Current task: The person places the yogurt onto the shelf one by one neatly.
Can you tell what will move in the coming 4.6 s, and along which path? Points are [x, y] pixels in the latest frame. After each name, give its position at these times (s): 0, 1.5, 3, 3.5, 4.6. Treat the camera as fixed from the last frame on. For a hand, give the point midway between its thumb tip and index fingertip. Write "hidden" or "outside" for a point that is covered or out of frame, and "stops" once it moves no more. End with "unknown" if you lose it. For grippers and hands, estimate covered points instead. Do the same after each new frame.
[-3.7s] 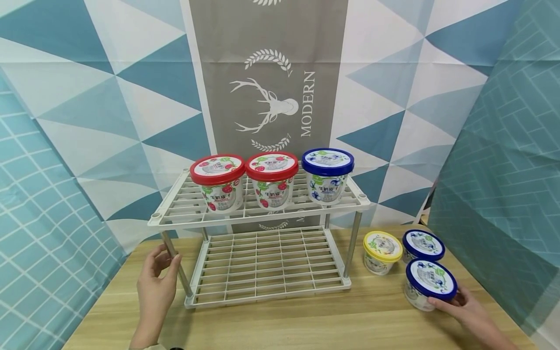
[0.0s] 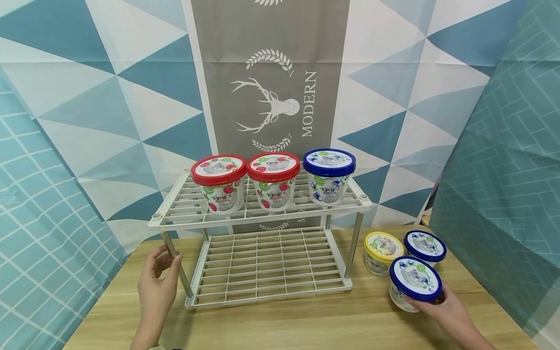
blue-lidded yogurt cup: hidden [400, 286] [387, 287] [381, 288] [365, 287]

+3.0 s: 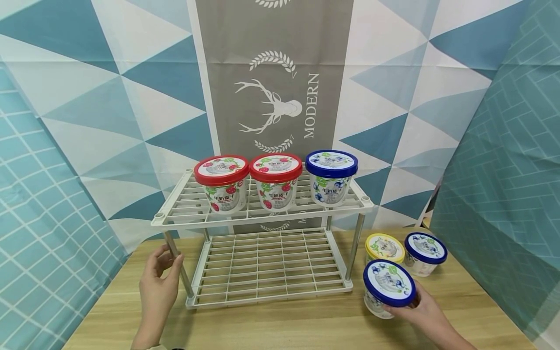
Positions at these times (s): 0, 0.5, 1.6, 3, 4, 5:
blue-lidded yogurt cup: [388, 289] [381, 289] [366, 289] [346, 283] [330, 280] [314, 274]
right hand: [392, 291] [385, 292] [370, 292] [347, 285] [330, 283] [312, 277]

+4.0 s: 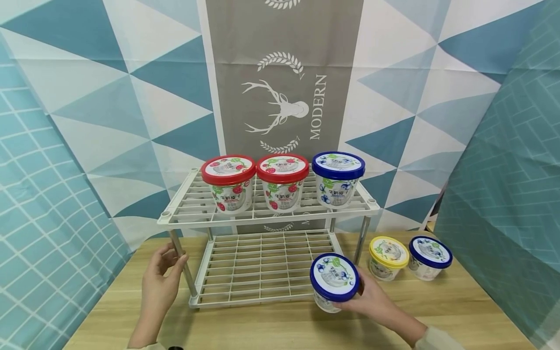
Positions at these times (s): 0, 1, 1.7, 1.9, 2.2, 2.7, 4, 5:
blue-lidded yogurt cup: [334, 282] [318, 276] [306, 271] [303, 271] [299, 270] [290, 266] [271, 261] [255, 263]
right hand: [334, 285] [317, 279] [305, 272] [302, 272] [296, 270] [288, 268] [269, 263] [251, 265]

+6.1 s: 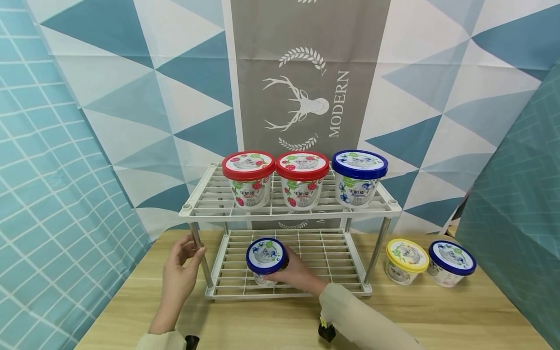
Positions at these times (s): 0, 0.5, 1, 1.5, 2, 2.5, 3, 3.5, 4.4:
right hand: [262, 262] [263, 263] [262, 265] [262, 266] [259, 267] [254, 266] [253, 268] [256, 264] [284, 266]

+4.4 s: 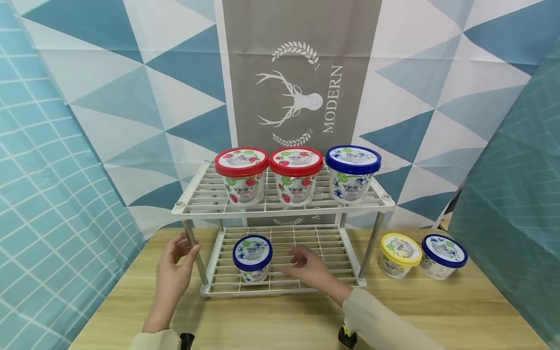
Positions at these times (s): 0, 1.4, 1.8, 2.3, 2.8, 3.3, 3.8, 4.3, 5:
right hand: [279, 263] [348, 272] [368, 273] [395, 274] [413, 271] [410, 266] [406, 263] [400, 261] [401, 258]

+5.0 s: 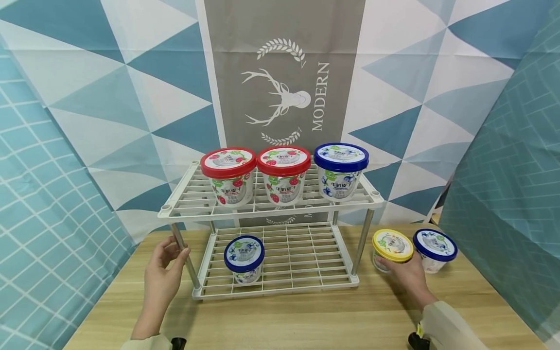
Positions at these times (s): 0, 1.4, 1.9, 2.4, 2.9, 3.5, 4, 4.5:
yellow-lidded yogurt cup: [391, 251] [395, 255] [397, 260] [397, 266] [396, 269] [394, 274] [388, 276] [383, 280]
right hand: [392, 254] [397, 257] [399, 264] [399, 270] unknown

